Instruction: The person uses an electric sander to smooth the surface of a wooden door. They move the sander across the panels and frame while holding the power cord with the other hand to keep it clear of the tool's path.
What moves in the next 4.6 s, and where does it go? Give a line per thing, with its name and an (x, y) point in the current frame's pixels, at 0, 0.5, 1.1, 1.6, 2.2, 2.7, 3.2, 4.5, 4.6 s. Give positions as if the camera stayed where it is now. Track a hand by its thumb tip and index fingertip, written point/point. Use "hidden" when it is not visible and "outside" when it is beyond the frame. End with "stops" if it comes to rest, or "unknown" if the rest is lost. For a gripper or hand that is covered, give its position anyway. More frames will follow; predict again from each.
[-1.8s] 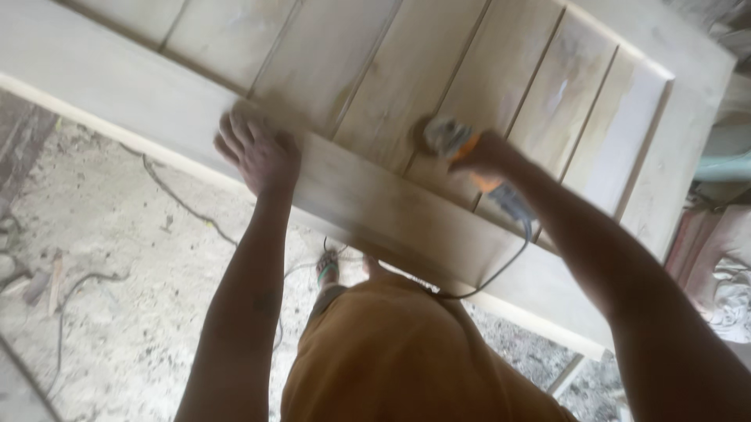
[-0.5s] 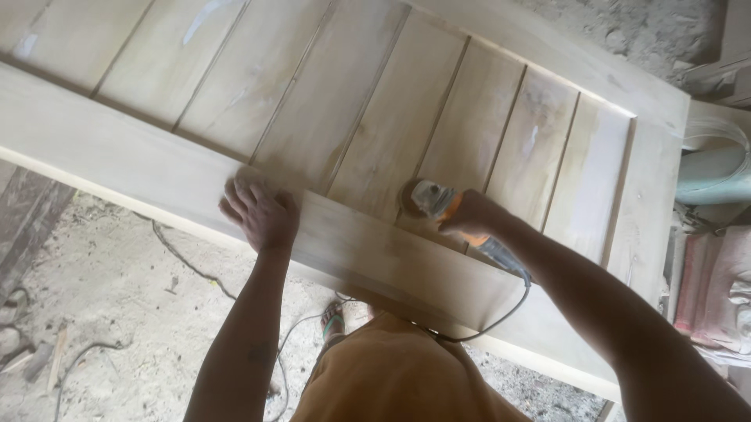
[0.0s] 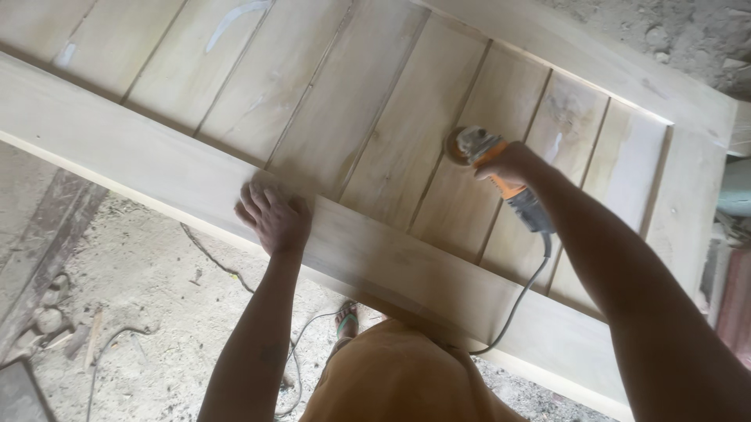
orange and black corded electric sander: (500, 173) (498, 175) (503, 174) (481, 189) (423, 216) (450, 154) (483, 94) (384, 159) (382, 164)
left hand: (291, 199)/(274, 190) (292, 200)/(272, 191) (293, 198)/(274, 190) (294, 199)/(274, 189) (294, 197)/(269, 184) (294, 198)/(270, 182) (291, 199)/(270, 186) (268, 210)/(260, 192) (267, 210)/(260, 192)
right hand: (480, 179)/(495, 171) (476, 177)/(491, 169) (481, 177)/(498, 171) (460, 194)/(479, 186) (401, 228)/(423, 212) (423, 155)/(442, 149) (455, 90)/(477, 83) (356, 163)/(376, 154) (354, 170)/(375, 161)

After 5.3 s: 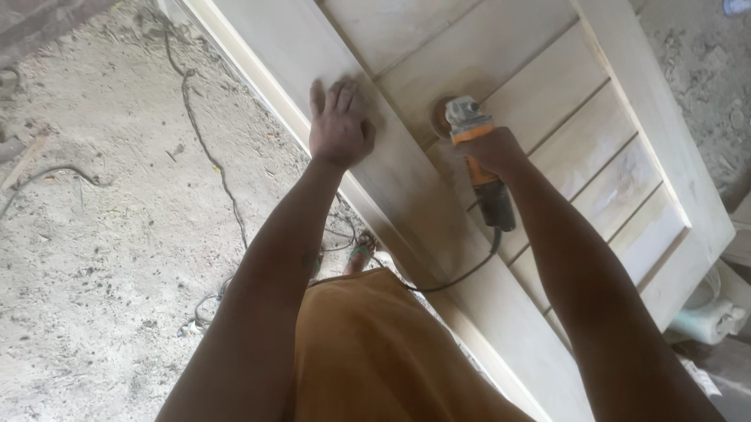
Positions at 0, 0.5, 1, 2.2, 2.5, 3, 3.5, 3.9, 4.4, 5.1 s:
orange and black corded electric sander: (479, 159) (526, 99) (566, 74) (528, 37) (573, 36) (603, 125) (544, 201) (582, 217) (620, 178) (630, 199)
right hand: (453, 154)/(464, 142) (505, 90)/(524, 90) (544, 59)/(554, 61) (508, 25)/(521, 23) (554, 33)/(569, 30) (586, 117)/(597, 117) (528, 199)/(539, 196) (565, 210)/(571, 209) (606, 170)/(614, 170) (615, 192)/(622, 190)

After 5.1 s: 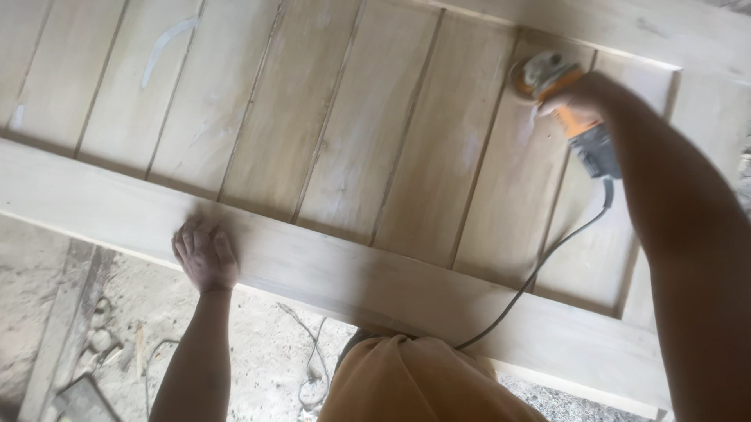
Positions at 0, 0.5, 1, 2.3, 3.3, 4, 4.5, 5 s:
orange and black corded electric sander: (567, 109) (512, 229) (526, 158) (466, 272) (487, 73) (531, 69) (513, 59) (583, 102)
right hand: (541, 115)/(556, 102) (492, 236)/(505, 219) (497, 166)/(509, 154) (441, 281)/(459, 262) (464, 78)/(490, 59) (504, 71)/(525, 63) (489, 66)/(510, 51) (554, 105)/(568, 94)

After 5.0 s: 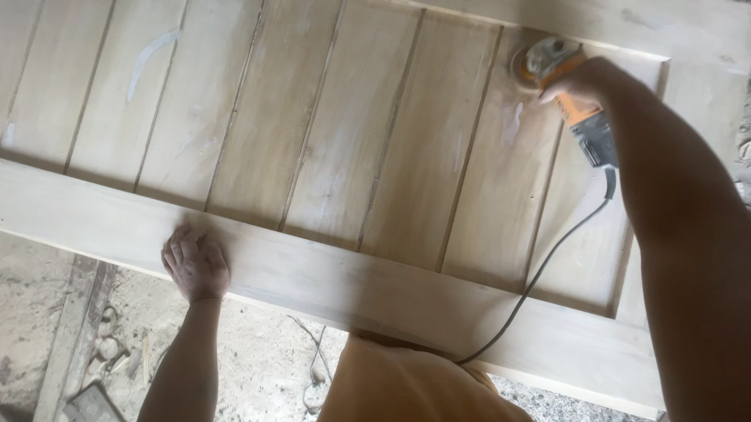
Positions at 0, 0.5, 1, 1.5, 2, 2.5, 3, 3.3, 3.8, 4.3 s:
orange and black corded electric sander: (570, 97) (525, 210) (541, 259) (554, 158) (591, 110) (573, 113) (557, 138) (577, 114) (547, 125) (584, 89)
left hand: (210, 244)/(201, 232) (212, 239)/(198, 231) (265, 249)/(236, 231) (345, 282)/(323, 266) (343, 280)/(326, 264) (342, 284)/(324, 267) (341, 278)/(321, 266) (344, 280)/(327, 265) stops
right hand: (541, 102)/(556, 89) (500, 215)/(518, 201) (514, 261)/(533, 247) (523, 163)/(540, 150) (557, 116)/(576, 97) (547, 123)/(564, 99) (532, 148)/(542, 125) (549, 127)/(561, 107) (532, 143)/(540, 120) (559, 99)/(577, 78)

